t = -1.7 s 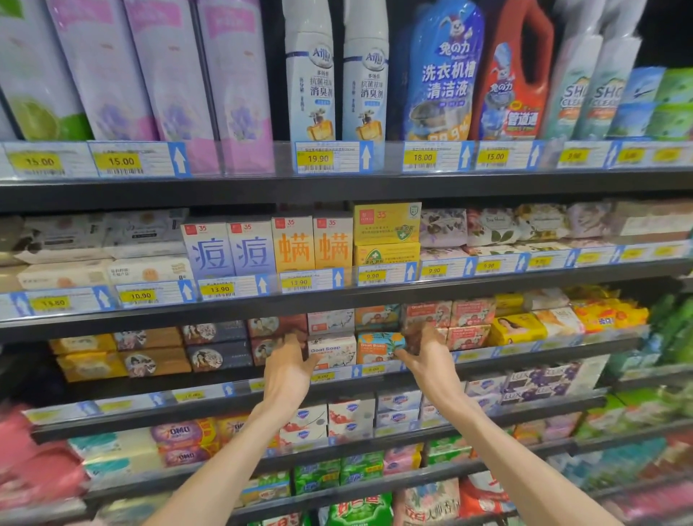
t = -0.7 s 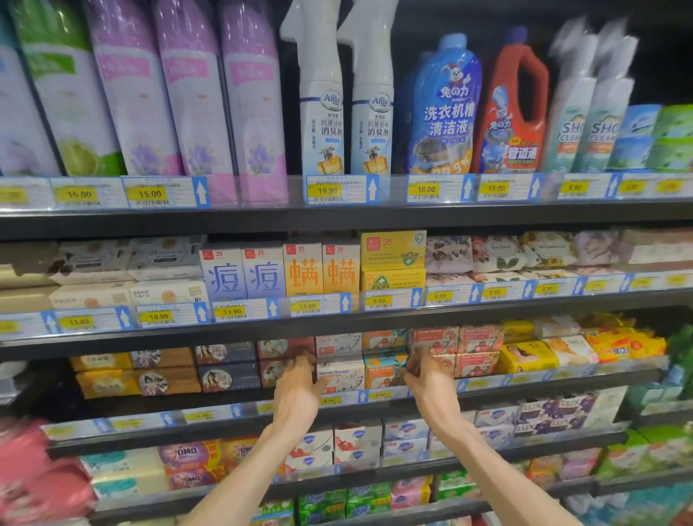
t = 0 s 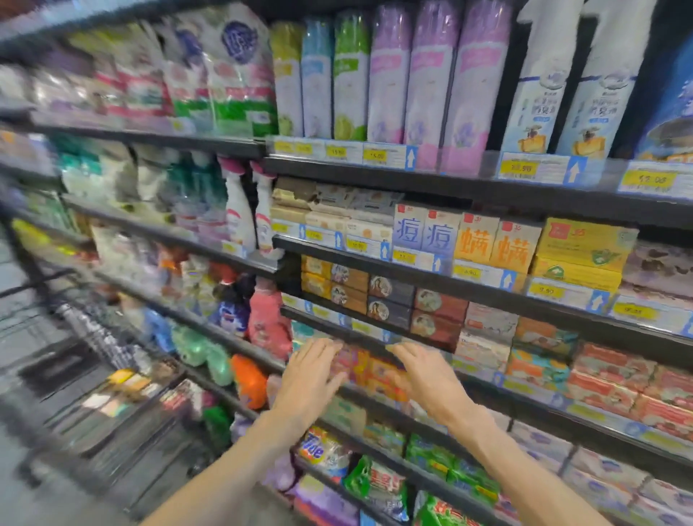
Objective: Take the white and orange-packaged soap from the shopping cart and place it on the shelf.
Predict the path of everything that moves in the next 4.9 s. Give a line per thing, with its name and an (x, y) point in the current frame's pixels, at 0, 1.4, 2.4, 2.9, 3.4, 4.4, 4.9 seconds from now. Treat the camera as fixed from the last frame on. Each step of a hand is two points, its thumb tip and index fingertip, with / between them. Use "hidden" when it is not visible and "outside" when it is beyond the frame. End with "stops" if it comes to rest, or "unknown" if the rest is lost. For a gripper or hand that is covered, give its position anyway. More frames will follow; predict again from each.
white soap box: (96, 400) (96, 400) (96, 400) (96, 400) (97, 398) (83, 392) (83, 362)
orange and teal soap box: (115, 407) (115, 407) (115, 407) (115, 407) (113, 406) (113, 424) (117, 392)
left hand: (347, 370)/(342, 343) outside (41, 325)/(48, 321) (81, 386)/(84, 384) (98, 401)/(93, 395) (77, 396)/(77, 389) (69, 365)/(78, 360)
right hand: (387, 373)/(391, 352) outside (61, 313)/(76, 306) (92, 386)/(105, 381) (97, 392)/(112, 392) (101, 413)/(115, 406) (102, 381)/(112, 377)

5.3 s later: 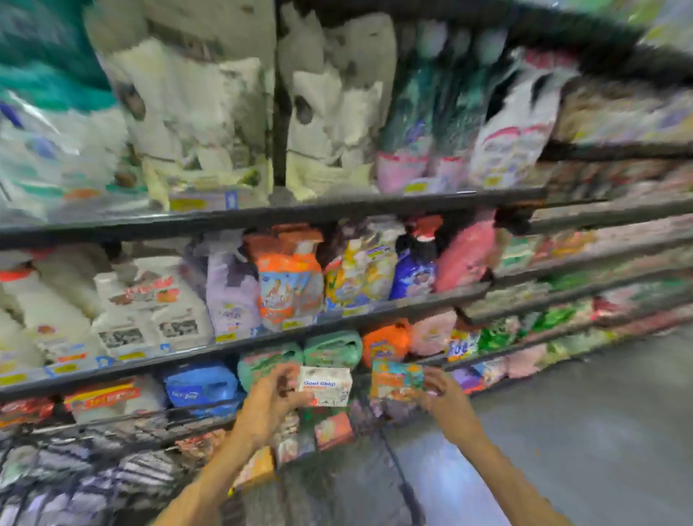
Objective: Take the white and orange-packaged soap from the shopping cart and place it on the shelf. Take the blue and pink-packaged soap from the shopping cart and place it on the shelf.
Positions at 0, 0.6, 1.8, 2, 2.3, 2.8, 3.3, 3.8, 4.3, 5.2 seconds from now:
white soap box: (324, 386) (673, 320) outside outside outside (661, 176) (665, 173) (663, 172) (663, 170) (692, 170)
orange and teal soap box: (396, 381) outside outside outside outside outside (684, 174) (685, 170) (682, 169) outside
left hand: (314, 406)/(299, 378) (644, 330)/(633, 303) outside outside (682, 188)/(679, 177) (651, 175)/(620, 178) (648, 176)/(628, 178) (645, 178)/(621, 178) (642, 177)/(627, 179) (686, 284)/(676, 271)
right hand: (414, 405)/(415, 383) outside outside outside outside outside (692, 175)/(687, 167) (688, 172)/(691, 167) (681, 173)/(689, 173) (673, 254)/(653, 239)

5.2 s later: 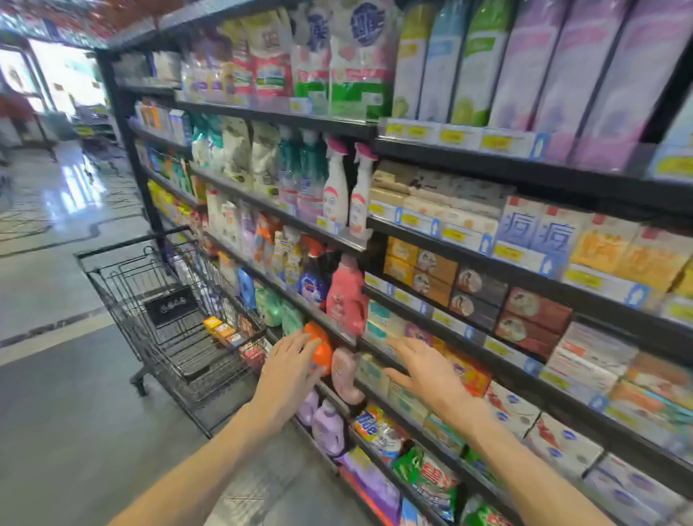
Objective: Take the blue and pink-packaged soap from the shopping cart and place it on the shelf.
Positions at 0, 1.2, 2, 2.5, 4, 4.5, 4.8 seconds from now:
dark blue soap box: hidden hidden (234, 335) (234, 335) (214, 326) stops
pink soap box: (252, 354) (252, 354) (252, 354) (252, 354) (246, 348) (244, 350) (236, 339)
left hand: (324, 372)/(320, 345) (45, 301)/(36, 288) (182, 248)/(189, 242) (213, 306)/(220, 305) (209, 329)/(214, 326) (203, 330)/(210, 328) (201, 325)/(207, 321)
right hand: (386, 373)/(389, 346) (80, 282)/(85, 258) (195, 248)/(209, 240) (219, 305)/(234, 306) (248, 345)/(255, 343) (243, 352)/(253, 347) (234, 341)/(241, 336)

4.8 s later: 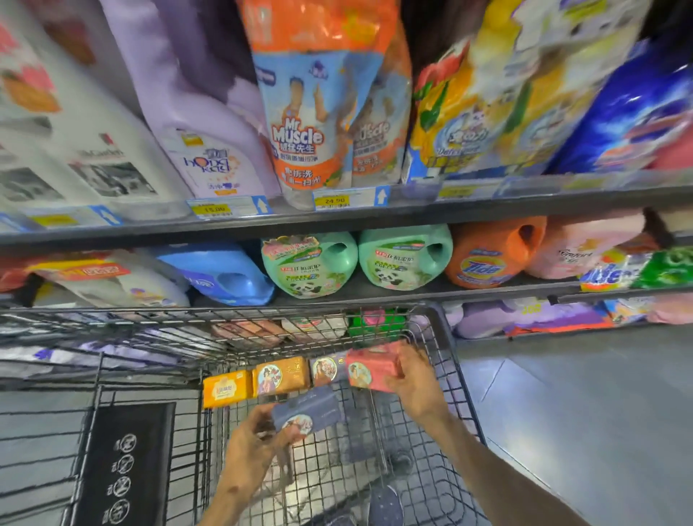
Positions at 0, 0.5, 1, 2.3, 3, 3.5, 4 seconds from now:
dark blue soap box: (307, 413) (382, 375) hidden hidden outside outside outside
pink soap box: (372, 371) (587, 400) hidden hidden outside outside outside
left hand: (299, 438)/(287, 416) (359, 403)/(330, 349) unknown
right hand: (387, 379)/(383, 361) (646, 473)/(637, 378) unknown

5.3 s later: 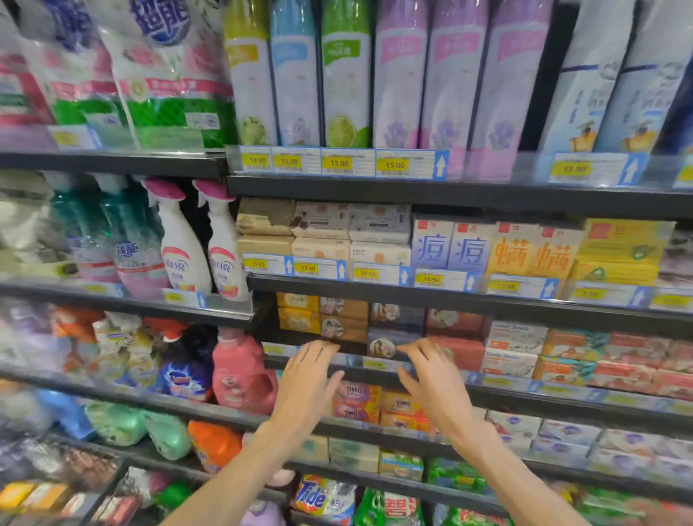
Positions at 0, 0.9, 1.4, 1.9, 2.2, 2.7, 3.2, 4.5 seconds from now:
dark blue soap box: (80, 505) (80, 505) (80, 505) (80, 505) (80, 505) (80, 505) (77, 512) outside
pink soap box: (117, 510) (117, 510) (117, 510) (117, 510) (117, 510) (117, 510) (117, 510) outside
left hand: (341, 371)/(337, 348) outside outside outside outside (56, 507)/(77, 495) (50, 520)/(72, 501) outside
right hand: (401, 370)/(401, 352) outside outside outside outside/(22, 454) (42, 520)/(69, 500) outside/(73, 517) (81, 524)/(87, 521)

